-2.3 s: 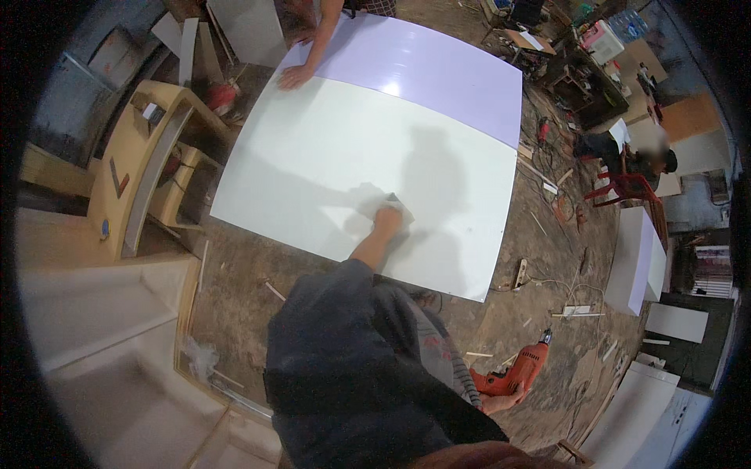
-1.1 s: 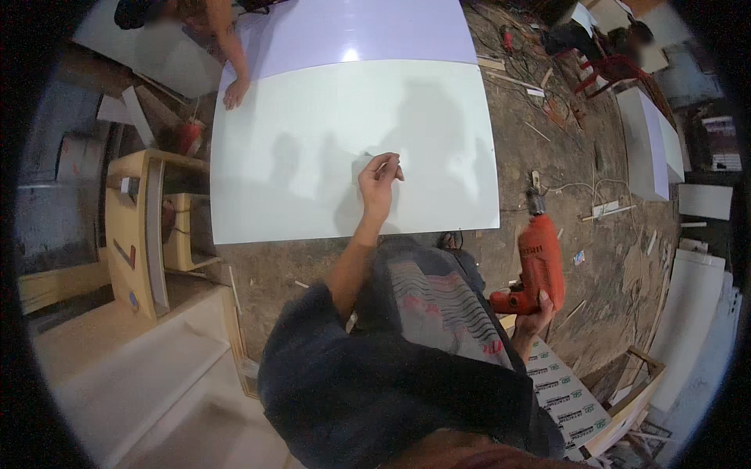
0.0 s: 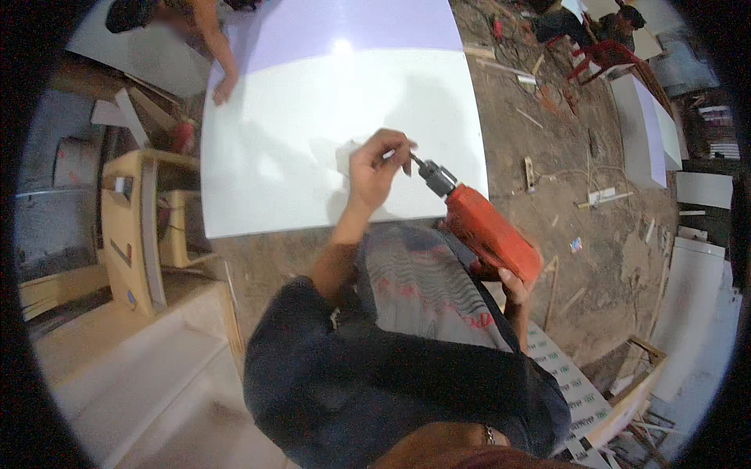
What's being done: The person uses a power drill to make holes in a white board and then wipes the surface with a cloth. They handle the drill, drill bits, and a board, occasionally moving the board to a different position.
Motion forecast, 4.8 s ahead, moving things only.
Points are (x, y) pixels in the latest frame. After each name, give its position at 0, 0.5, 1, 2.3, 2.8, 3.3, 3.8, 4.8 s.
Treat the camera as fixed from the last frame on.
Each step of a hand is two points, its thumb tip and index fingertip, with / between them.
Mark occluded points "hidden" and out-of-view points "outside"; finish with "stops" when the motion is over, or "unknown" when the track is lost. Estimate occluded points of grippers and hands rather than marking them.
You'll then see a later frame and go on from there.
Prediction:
orange power drill: (483, 229) (461, 241) (453, 227) (409, 228) (404, 230) (396, 227) (385, 223) (382, 223)
small dark screw: (410, 154) (403, 214) (412, 218) (375, 223) stops
left hand: (404, 145)/(409, 144) (396, 214)/(406, 210) (407, 219)/(413, 213) (373, 225)/(379, 219) (373, 226)/(378, 219) (371, 218)/(382, 212) (376, 216)/(387, 212) (376, 212)/(386, 211)
right hand: (501, 270)/(511, 228) (480, 269)/(482, 236) (465, 241)/(467, 220) (410, 241)/(422, 216) (408, 246)/(410, 219) (401, 241)/(400, 214) (384, 237)/(390, 213) (381, 233)/(387, 212)

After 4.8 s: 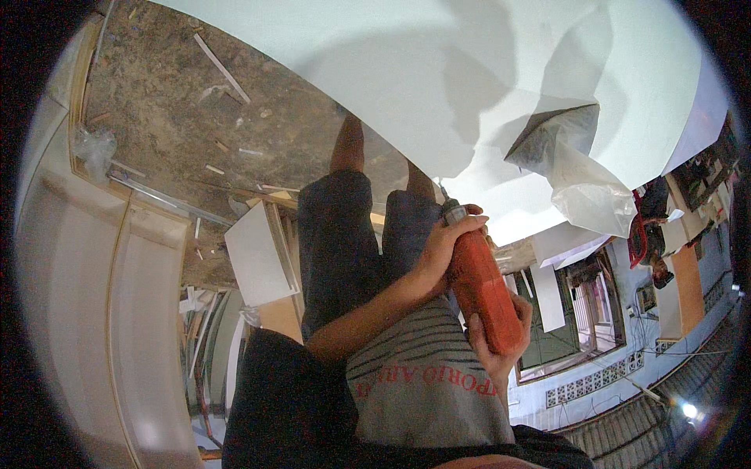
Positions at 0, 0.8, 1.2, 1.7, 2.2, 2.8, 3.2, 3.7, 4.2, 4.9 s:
orange power drill: (480, 284) (479, 277) (478, 274) (479, 280) (502, 287) (477, 314) (467, 329) (483, 339) (515, 416) (515, 423)
small dark screw: hidden hidden hidden hidden hidden hidden hidden (588, 95) (571, 391) (549, 415)
left hand: (478, 218)/(479, 211) (474, 211)/(476, 207) (469, 200)/(471, 192) (465, 196)/(465, 190) (544, 202)/(542, 173) (531, 95)/(523, 85) (519, 72)/(511, 60) (587, 129)/(577, 105) (563, 412)/(570, 397) (546, 437)/(559, 417)
right hand: (470, 319)/(505, 296) (468, 310)/(501, 285) (466, 308)/(499, 282) (464, 307)/(500, 277) (492, 308)/(517, 280) (471, 328)/(475, 317) (459, 341)/(463, 331) (473, 355)/(478, 337) (491, 426)/(519, 408) (497, 431)/(529, 415)

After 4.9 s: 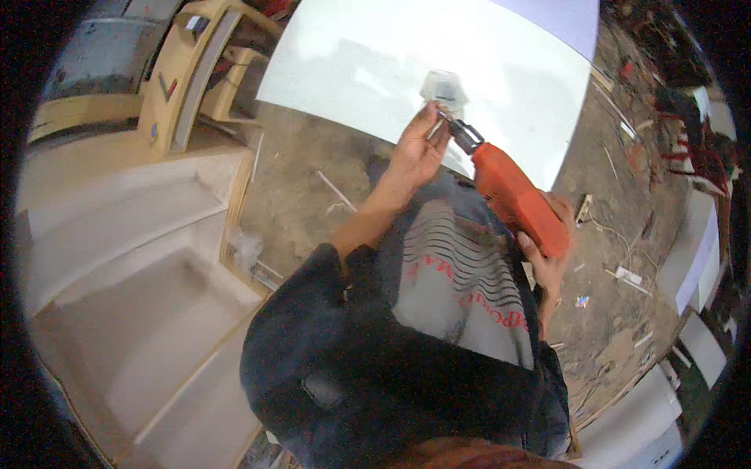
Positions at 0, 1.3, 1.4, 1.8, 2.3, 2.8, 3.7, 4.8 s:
orange power drill: (514, 196) (369, 119) (368, 118) (370, 118) (368, 116) (363, 112) (358, 104) (347, 102)
small dark screw: (441, 111) (365, 117) (366, 117) (369, 119) (369, 119) (368, 118) (359, 112) hidden
left hand: (426, 104)/(434, 102) (363, 117)/(373, 114) (363, 118)/(373, 116) (366, 120)/(374, 118) (365, 121)/(375, 119) (365, 120)/(374, 119) (363, 105)/(376, 104) (380, 126)/(374, 125)
right hand: (518, 232)/(541, 194) (364, 129)/(381, 110) (362, 128)/(379, 109) (365, 130)/(381, 109) (364, 127)/(377, 107) (357, 121)/(371, 102) (350, 111)/(365, 94) (346, 109)/(355, 90)

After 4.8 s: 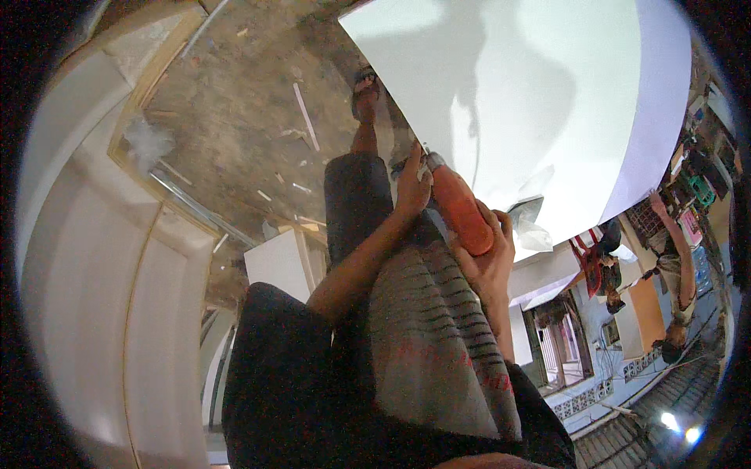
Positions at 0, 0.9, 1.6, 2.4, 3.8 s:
orange power drill: (459, 208) (425, 289) (399, 299) (409, 289) (441, 388)
left hand: (431, 171)/(417, 145) (511, 213)/(515, 207) (499, 176)/(498, 170) (498, 168)/(494, 161) (496, 224)/(475, 225)
right hand: (459, 244)/(483, 210) (418, 296)/(424, 293) (401, 292)/(398, 287) (406, 291)/(409, 288) (420, 414)/(466, 386)

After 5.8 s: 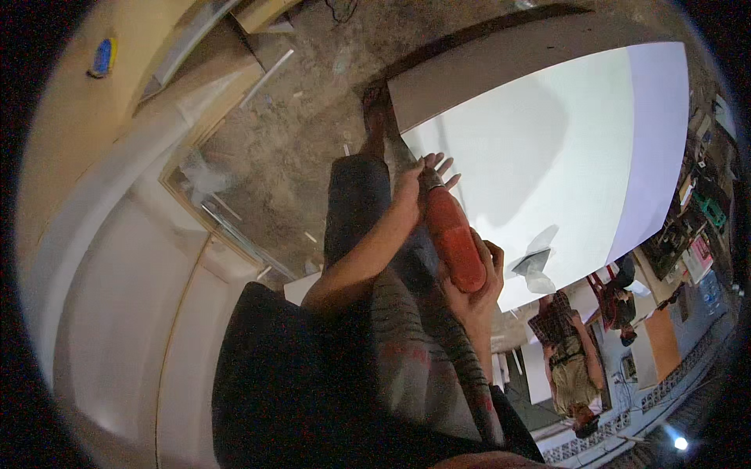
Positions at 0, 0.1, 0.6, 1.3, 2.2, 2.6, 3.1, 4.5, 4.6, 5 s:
orange power drill: (453, 234) (448, 215) (446, 212) (449, 219) (448, 217) (445, 214) (445, 212) (443, 203) stops
small dark screw: (422, 162) (418, 146) (420, 156) (423, 161) (422, 159) (419, 156) (417, 156) hidden hidden hidden
left hand: (420, 157)/(432, 152) (414, 149)/(427, 144) (416, 156)/(430, 157) (419, 164)/(430, 161) (420, 160)/(429, 159) (419, 159)/(433, 159) (437, 172)/(447, 167) (441, 166)/(449, 167) stops
right hand: (445, 264)/(473, 232) (443, 248)/(469, 214) (438, 246)/(466, 210) (443, 251)/(469, 217) (441, 247)/(468, 214) (439, 242)/(466, 211) (435, 239)/(464, 208) (436, 223)/(464, 197) stops

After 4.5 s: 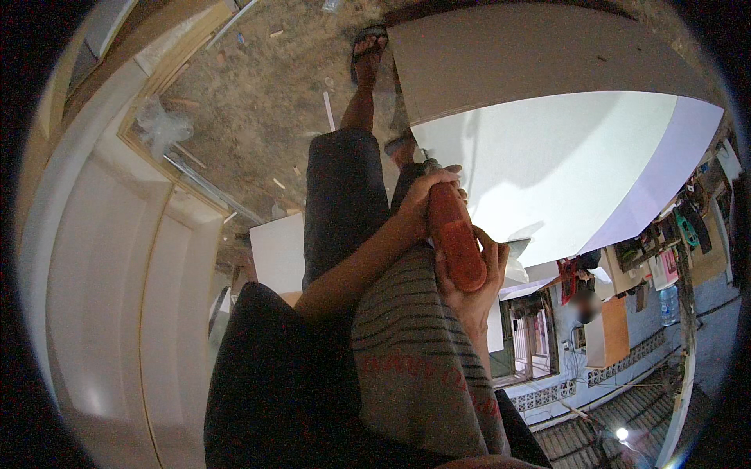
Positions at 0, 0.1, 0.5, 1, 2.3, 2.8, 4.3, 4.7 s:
orange power drill: (453, 232) (454, 231) (453, 228) (470, 262) hidden hidden (479, 379) (496, 388)
small dark screw: hidden hidden hidden hidden hidden hidden (537, 330) (558, 329)
left hand: (452, 173)/(458, 168) (451, 173)/(457, 169) (450, 171)/(458, 166) (415, 173)/(421, 176) (506, 233)/(504, 230) (505, 225)/(506, 221) (549, 332)/(538, 328) (568, 331)/(555, 322)
right hand: (442, 256)/(477, 229) (441, 255)/(477, 229) (441, 254)/(474, 227) (457, 291)/(486, 264) unknown

